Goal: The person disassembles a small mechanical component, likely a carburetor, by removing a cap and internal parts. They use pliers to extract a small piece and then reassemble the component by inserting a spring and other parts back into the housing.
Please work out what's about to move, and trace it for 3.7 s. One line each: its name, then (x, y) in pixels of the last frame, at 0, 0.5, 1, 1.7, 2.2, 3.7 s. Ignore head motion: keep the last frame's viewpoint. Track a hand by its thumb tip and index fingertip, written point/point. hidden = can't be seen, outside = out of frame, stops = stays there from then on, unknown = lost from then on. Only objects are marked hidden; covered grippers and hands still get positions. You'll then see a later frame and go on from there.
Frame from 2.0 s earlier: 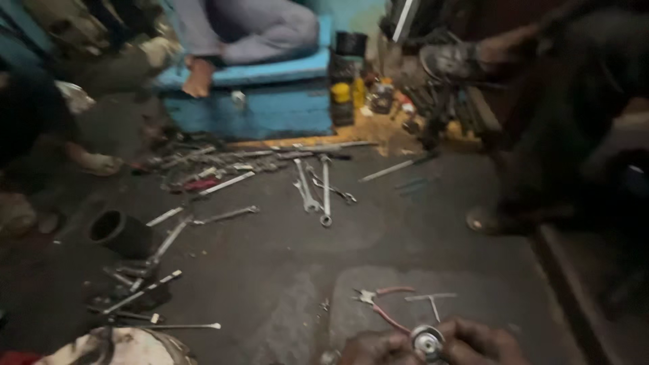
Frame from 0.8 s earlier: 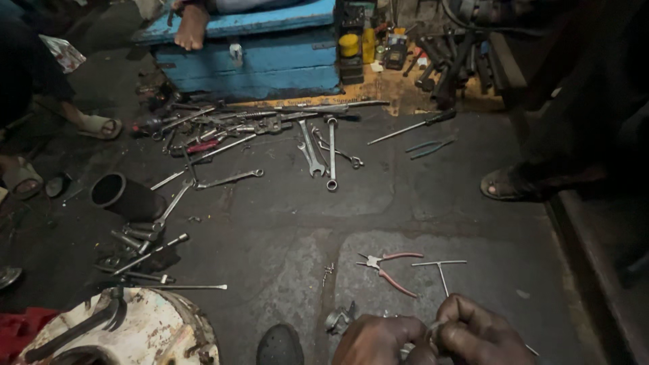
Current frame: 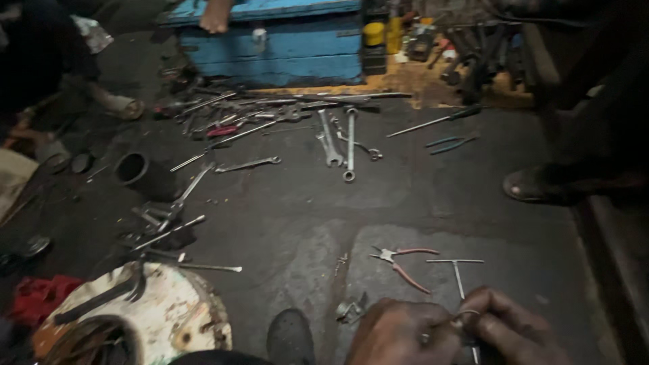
silver cast metal valve housing: hidden (440, 349) (436, 346) (434, 354) (435, 348) (443, 331)
round metal disc cap: (465, 320) (457, 303) (453, 298) (447, 292) stops
left hand: (445, 331)/(444, 332) (437, 312)/(441, 322) (436, 303)/(440, 322) (446, 312)/(441, 317) (447, 308)/(452, 308) (440, 307)/(443, 304)
right hand: (478, 321)/(470, 317) (485, 310)/(470, 301) (469, 307)/(460, 298) (464, 307)/(457, 290) (461, 303)/(451, 290) (460, 298)/(456, 288)

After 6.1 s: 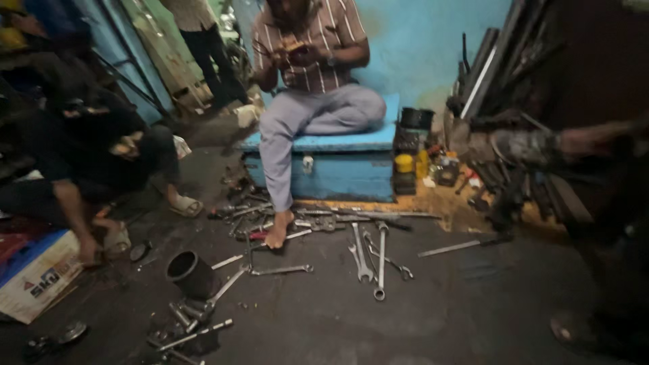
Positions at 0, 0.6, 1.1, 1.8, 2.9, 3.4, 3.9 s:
round metal disc cap: hidden (466, 358) outside outside outside outside (474, 357)
left hand: outside outside outside outside outside outside (457, 351)/(467, 355)
right hand: (486, 362)/(486, 353) outside outside outside outside outside outside/(486, 364)

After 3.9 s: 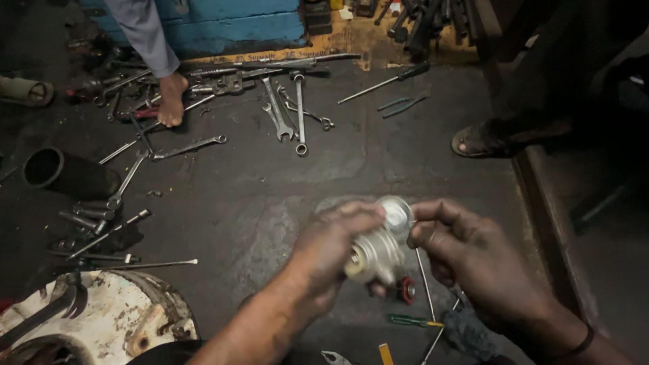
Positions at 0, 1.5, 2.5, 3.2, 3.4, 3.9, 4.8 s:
silver cast metal valve housing: (373, 255) (372, 209) (384, 232) (385, 223) (382, 218) (366, 213) (363, 216)
round metal disc cap: (393, 214) (424, 209) (401, 231) (401, 235) (393, 226) (375, 219) (372, 222)
left hand: (375, 213)/(386, 213) (353, 188)/(368, 182) (380, 209)/(394, 201) (386, 238)/(392, 202) (380, 225)/(383, 198) (363, 217)/(366, 190) (364, 220)/(362, 195)
right hand: (416, 229)/(405, 217) (419, 235)/(427, 187) (395, 250)/(403, 206) (389, 265)/(411, 214) (436, 211)/(442, 190) (441, 236)/(427, 229) (451, 230)/(428, 232)

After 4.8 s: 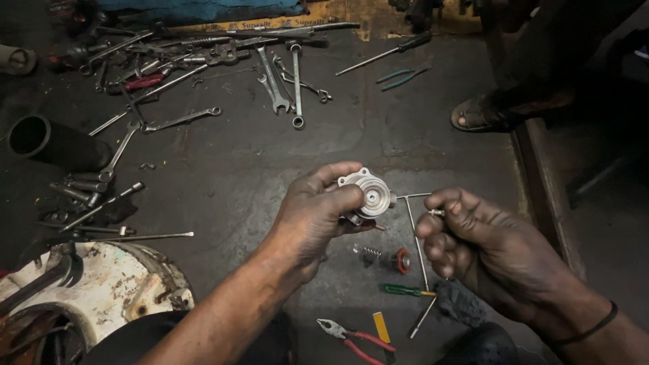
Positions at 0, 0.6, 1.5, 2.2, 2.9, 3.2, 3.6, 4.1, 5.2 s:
silver cast metal valve housing: (363, 191) (365, 192) (365, 191) (365, 194) (366, 196) (365, 195) (365, 196) (366, 196) (374, 204)
round metal disc cap: (372, 197) (374, 198) (374, 198) (375, 201) (375, 203) (374, 202) (376, 203) (375, 203) (390, 215)
small metal screw: (437, 213) (435, 209) (428, 209) (421, 218) (423, 214) (436, 207) (423, 212) (425, 205) (408, 219)
left hand: (363, 194)/(362, 168) (364, 194)/(363, 170) (363, 197)/(363, 172) (364, 197)/(365, 174) (365, 198)/(364, 175) (364, 197)/(365, 174) (366, 198)/(365, 174) (366, 199)/(363, 174) (381, 216)/(377, 184)
right hand: (454, 205)/(430, 208) (453, 202)/(431, 204) (440, 211)/(423, 203) (431, 227)/(424, 220) (436, 225)/(429, 218) (439, 215)/(438, 205) (435, 221)/(428, 213) (438, 217)/(428, 206) (415, 228)/(410, 201)

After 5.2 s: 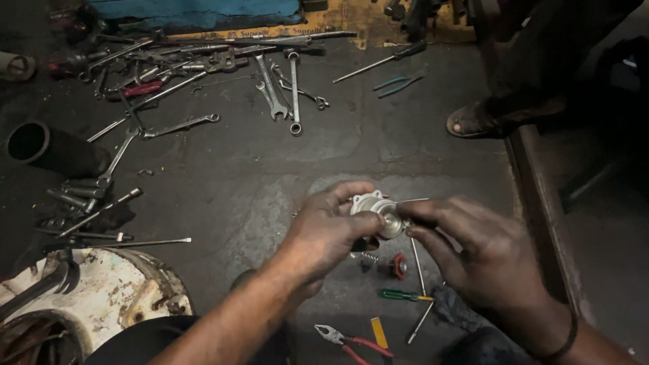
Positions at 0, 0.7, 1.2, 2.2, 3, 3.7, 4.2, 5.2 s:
left hand: (379, 221)/(375, 190) (389, 233)/(380, 194) (387, 224)/(374, 187) (385, 221)/(378, 188) (385, 220)/(379, 188) (384, 214)/(379, 184) stops
right hand: (412, 232)/(408, 207) (405, 245)/(406, 229) (404, 238)/(408, 223) (402, 229)/(412, 220) (406, 232)/(423, 222) (406, 232)/(418, 219) stops

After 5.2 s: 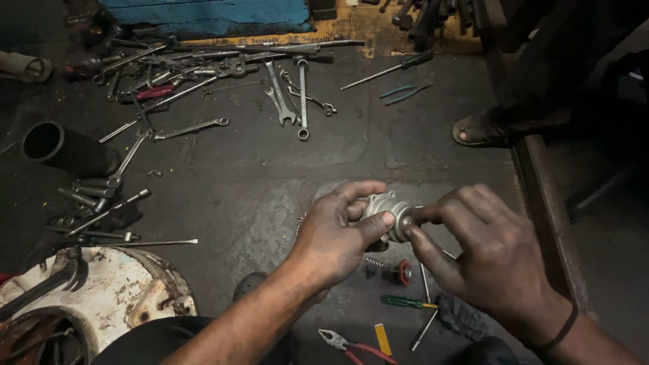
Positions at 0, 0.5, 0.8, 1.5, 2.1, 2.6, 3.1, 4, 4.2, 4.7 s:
silver cast metal valve housing: (381, 209) (381, 209) (380, 210) (381, 210) (379, 211) (381, 211) (377, 205) (246, 182) (240, 188) (261, 180)
round metal disc cap: (404, 222) (403, 224) (403, 223) (403, 223) (401, 224) (403, 224) (398, 210) (252, 192) (250, 202) (267, 165)
small metal screw: (407, 222) (405, 223) (406, 223) (406, 223) (403, 224) (406, 224) (399, 210) (251, 193) (251, 205) (269, 163)
red-handled combination pliers: (349, 347) (349, 347) (349, 347) (349, 347) (349, 347) (349, 347) (349, 347) (360, 340) (356, 336) (350, 335)
left hand: (390, 218)/(385, 188) (388, 217)/(384, 189) (390, 217)/(384, 189) (389, 217)/(385, 189) (388, 218)/(384, 191) (389, 218)/(382, 190) (383, 199)/(377, 178) (194, 152)/(233, 142) (196, 147)/(234, 140) (230, 140)/(251, 139)
right hand: (414, 233)/(427, 221) (413, 233)/(424, 223) (411, 232)/(424, 222) (412, 234)/(423, 220) (411, 233)/(424, 223) (411, 235)/(423, 223) (433, 200)/(439, 201) (355, 340)/(360, 331) (351, 342)/(354, 331) (350, 332)/(352, 323)

